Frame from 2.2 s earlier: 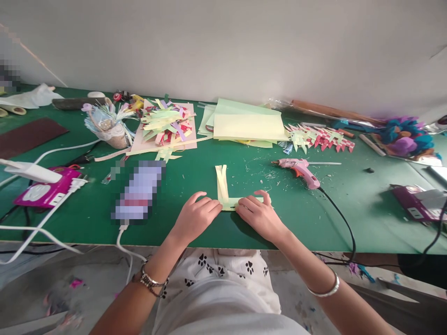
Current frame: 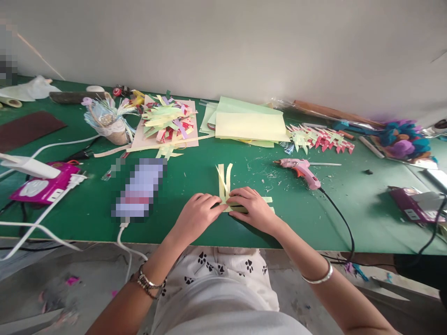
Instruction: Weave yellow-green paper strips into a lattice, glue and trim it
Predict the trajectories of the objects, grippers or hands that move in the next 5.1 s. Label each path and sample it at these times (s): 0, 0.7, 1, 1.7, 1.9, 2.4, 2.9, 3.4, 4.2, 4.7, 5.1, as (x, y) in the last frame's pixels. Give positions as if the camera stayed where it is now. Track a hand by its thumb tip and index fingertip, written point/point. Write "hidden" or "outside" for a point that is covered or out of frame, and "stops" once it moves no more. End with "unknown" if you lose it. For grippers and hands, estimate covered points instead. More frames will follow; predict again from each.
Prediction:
right hand: (230, 213)/(227, 205) (229, 189)/(225, 184) (229, 182)/(227, 174) (230, 174)/(227, 169) (231, 173)/(225, 169) (237, 174)/(230, 169) (241, 205)/(237, 202) (250, 202)/(247, 206) (264, 205)/(257, 207) (250, 214)/(244, 209) (253, 211)/(254, 215)

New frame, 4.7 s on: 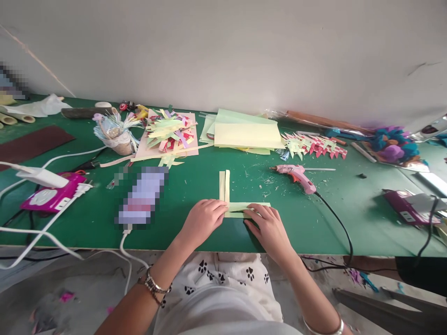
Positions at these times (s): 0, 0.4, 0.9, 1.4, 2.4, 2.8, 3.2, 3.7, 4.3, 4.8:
left hand: (222, 212)/(230, 212) (221, 214)/(229, 213) (232, 220)/(230, 213) (232, 214)/(230, 214) (223, 214)/(230, 208) (220, 213)/(230, 208) (223, 213)/(229, 211) (223, 209)/(226, 215) (168, 185)/(169, 172) (222, 235)/(223, 212)
right hand: (248, 218)/(243, 214) (251, 215)/(253, 220) (261, 215)/(273, 226) (240, 208)/(242, 219) (237, 225)/(228, 217) (245, 216)/(236, 208) (247, 210)/(241, 207) (257, 208)/(243, 207) stops

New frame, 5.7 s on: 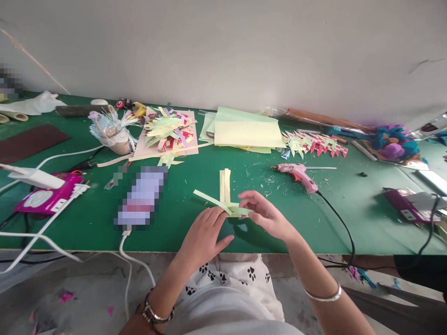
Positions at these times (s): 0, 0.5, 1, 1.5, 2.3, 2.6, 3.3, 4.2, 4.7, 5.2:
left hand: (232, 235)/(230, 216) (230, 232)/(232, 216) (228, 230)/(231, 217) (228, 230)/(229, 217) (227, 229)/(230, 217) (228, 230)/(230, 217) (227, 230)/(229, 215) (227, 229)/(230, 214) (228, 230)/(229, 216) (228, 229)/(232, 206)
right hand: (248, 212)/(239, 199) (258, 222)/(237, 208) (244, 213)/(231, 210) (247, 212)/(233, 212) (237, 207)/(232, 212) (236, 208)/(232, 213) (236, 206)/(231, 211) (232, 204)/(231, 208) (227, 205)/(228, 209) (228, 205)/(229, 204)

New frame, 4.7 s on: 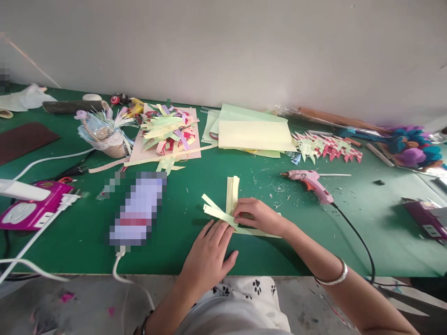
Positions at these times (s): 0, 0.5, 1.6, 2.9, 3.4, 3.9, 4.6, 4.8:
long pale yellow paper strip: (190, 151) (190, 151) (190, 151) (190, 151) (188, 153) (190, 151) (286, 166) (300, 168)
left hand: (236, 250)/(237, 232) (236, 248)/(240, 222) (238, 245)/(241, 222) (239, 239)/(240, 218) stops
right hand: (235, 220)/(235, 223) (236, 219)/(236, 217) (245, 213)/(239, 215) (214, 164)/(198, 162) (199, 153)/(194, 153) (200, 152)/(192, 152) (280, 155)/(274, 154) (296, 168)/(284, 175)

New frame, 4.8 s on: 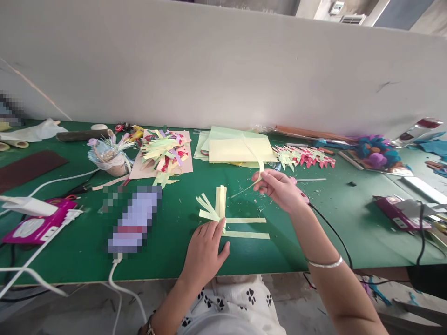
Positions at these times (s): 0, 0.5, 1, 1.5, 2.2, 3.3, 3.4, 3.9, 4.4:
yellow-green paper strip lattice: (223, 218) (222, 217) (222, 217) (223, 218) (220, 222) (221, 224) (222, 224) (225, 228) (225, 228)
long pale yellow paper strip: (260, 171) (261, 196) (250, 215) (248, 218) (236, 217) (231, 207) (229, 207) (233, 217) (240, 247)
left hand: (225, 240)/(227, 221) (225, 240)/(228, 221) (226, 240)/(228, 221) (226, 240)/(229, 221) (224, 241)/(223, 222) (234, 212)/(226, 224) (234, 211)/(227, 224) (237, 212)/(238, 219) (232, 209)/(236, 220)
right hand: (262, 173)/(256, 179) (277, 205)/(272, 214) (244, 230)/(241, 237) (247, 229)/(242, 231) (234, 226)/(235, 212) (231, 228)/(236, 224) (229, 230)/(234, 225) (237, 208)/(232, 208) (242, 205)/(239, 206)

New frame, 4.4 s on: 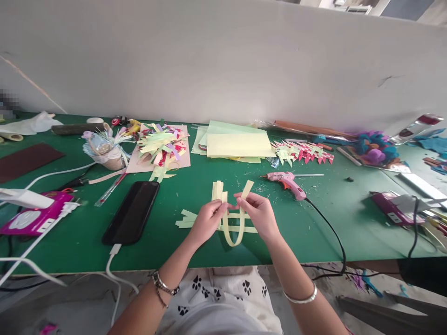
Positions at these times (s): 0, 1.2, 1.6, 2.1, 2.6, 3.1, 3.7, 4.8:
long pale yellow paper strip: (234, 238) (233, 223) (231, 221) (231, 213) (238, 205) (243, 201) (246, 198) (244, 197)
left hand: (228, 203)/(231, 213) (228, 203)/(226, 220) (232, 208)/(228, 220) (232, 209)/(228, 222) (236, 216)/(232, 226) (241, 224)/(235, 231) (240, 221)/(235, 231) (237, 216)/(230, 229)
right hand: (237, 199)/(235, 200) (233, 201)/(230, 203) (228, 195)/(226, 203) (232, 189)/(232, 199) (243, 181)/(242, 190) (251, 177)/(248, 185) (257, 175)/(256, 184) (241, 196)/(237, 196)

